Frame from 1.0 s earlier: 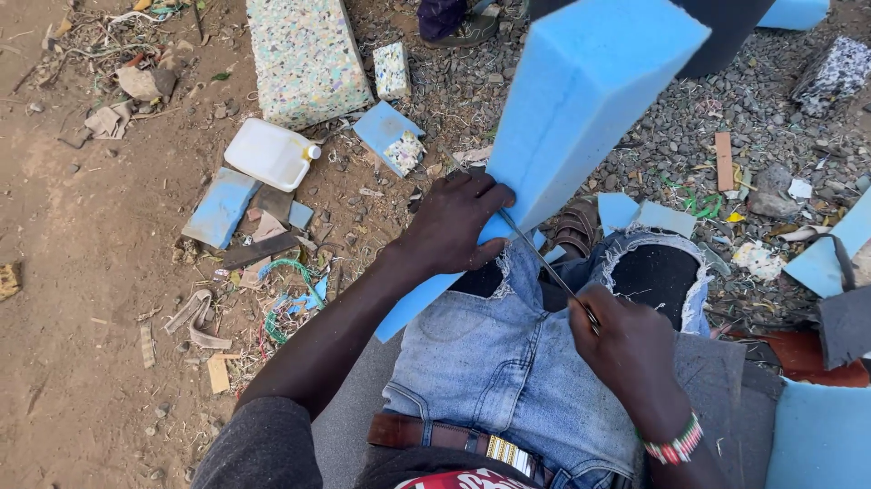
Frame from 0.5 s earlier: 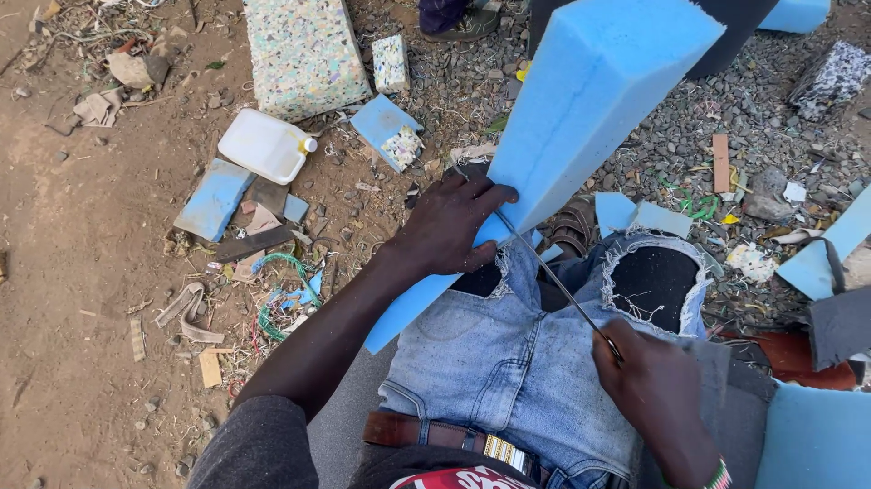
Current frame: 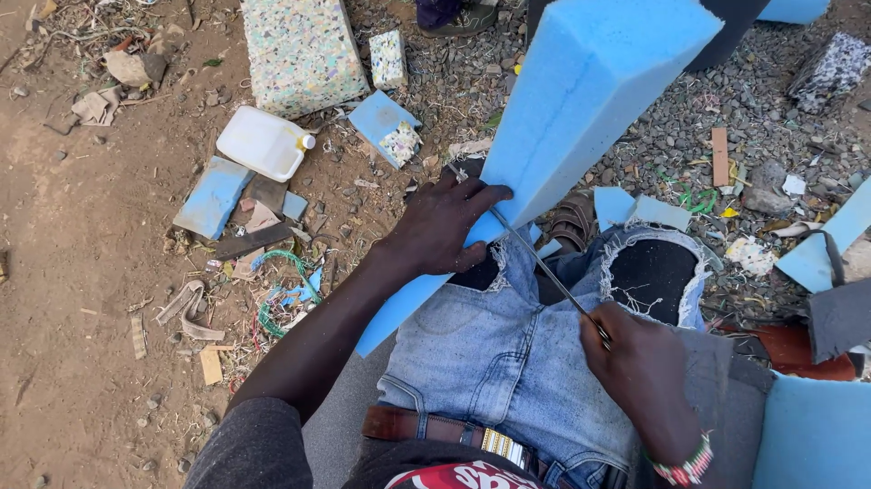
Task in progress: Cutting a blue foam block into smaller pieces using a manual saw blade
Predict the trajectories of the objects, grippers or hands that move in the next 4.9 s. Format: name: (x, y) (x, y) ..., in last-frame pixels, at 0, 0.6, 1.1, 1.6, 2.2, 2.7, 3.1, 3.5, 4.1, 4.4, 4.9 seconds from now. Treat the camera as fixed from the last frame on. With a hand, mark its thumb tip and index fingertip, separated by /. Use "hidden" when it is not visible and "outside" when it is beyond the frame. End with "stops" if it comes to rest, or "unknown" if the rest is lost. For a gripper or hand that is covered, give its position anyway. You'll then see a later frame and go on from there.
thick blue foam block: (582, 111) (597, 109) (643, 124) (650, 111) (627, 201) (635, 205) (577, 225) (555, 145) (598, 153) (639, 215) (688, 254)
long metal saw blade: (531, 251) (550, 278) (584, 315) (722, 286) hidden hidden hidden (668, 196) (657, 169) (782, 155) (765, 228)
thin blue foam strip: (406, 307) (408, 314) (426, 320) (443, 282) (435, 353) (263, 218) (229, 234) stops
left hand: (477, 249)/(506, 195) (478, 257)/(512, 197) (509, 259)/(545, 192) (536, 215)/(529, 174) (548, 317)/(541, 277) (385, 178)/(356, 122) (540, 208)/(568, 210) (573, 142)/(511, 121) (601, 209)/(535, 129) (599, 292)/(572, 160) (677, 323)/(668, 189)
right hand: (583, 322)/(593, 326) (614, 375)/(625, 375) (663, 434)/(665, 435) (752, 424)/(760, 414) (623, 288)/(630, 256) (647, 292)/(640, 258) (610, 293)/(600, 265) (626, 271)/(610, 262) (623, 280)/(629, 249) (678, 309)/(678, 274) (708, 397)/(705, 357)

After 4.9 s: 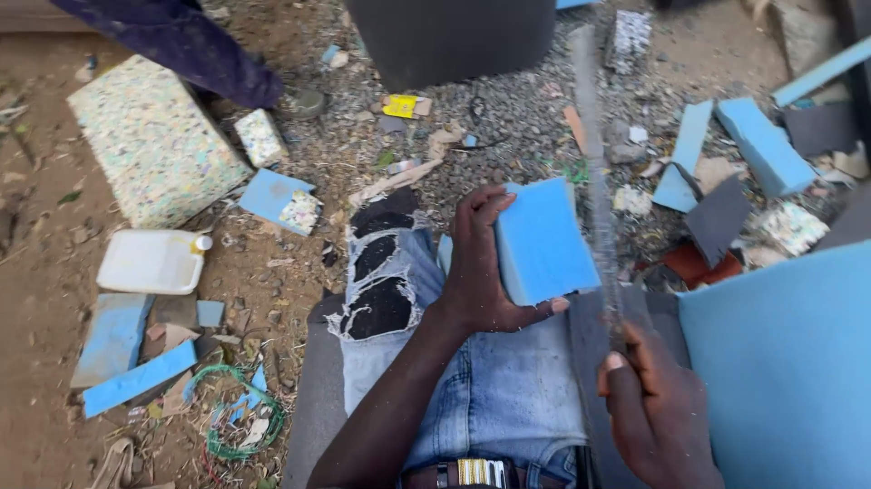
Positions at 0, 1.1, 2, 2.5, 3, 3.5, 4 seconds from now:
thick blue foam block: (544, 244) (550, 247) (512, 219) (452, 174) (483, 229) (450, 213) (434, 212)
long metal saw blade: (599, 197) (545, 204) (541, 259) (510, 206) (533, 234) (551, 191) (415, 165)
left hand: (561, 305)/(508, 196) (566, 301)/(515, 197) (522, 217)/(470, 156) (418, 70)/(397, 60) (487, 130)/(448, 128) (382, 137)/(397, 154) (375, 132)/(365, 143)
right hand: (615, 353)/(603, 318) (596, 345)/(579, 283) (590, 398)/(577, 339) (570, 364)/(591, 300) (595, 331)/(570, 296) (591, 327)/(595, 284) (471, 258)/(452, 219)

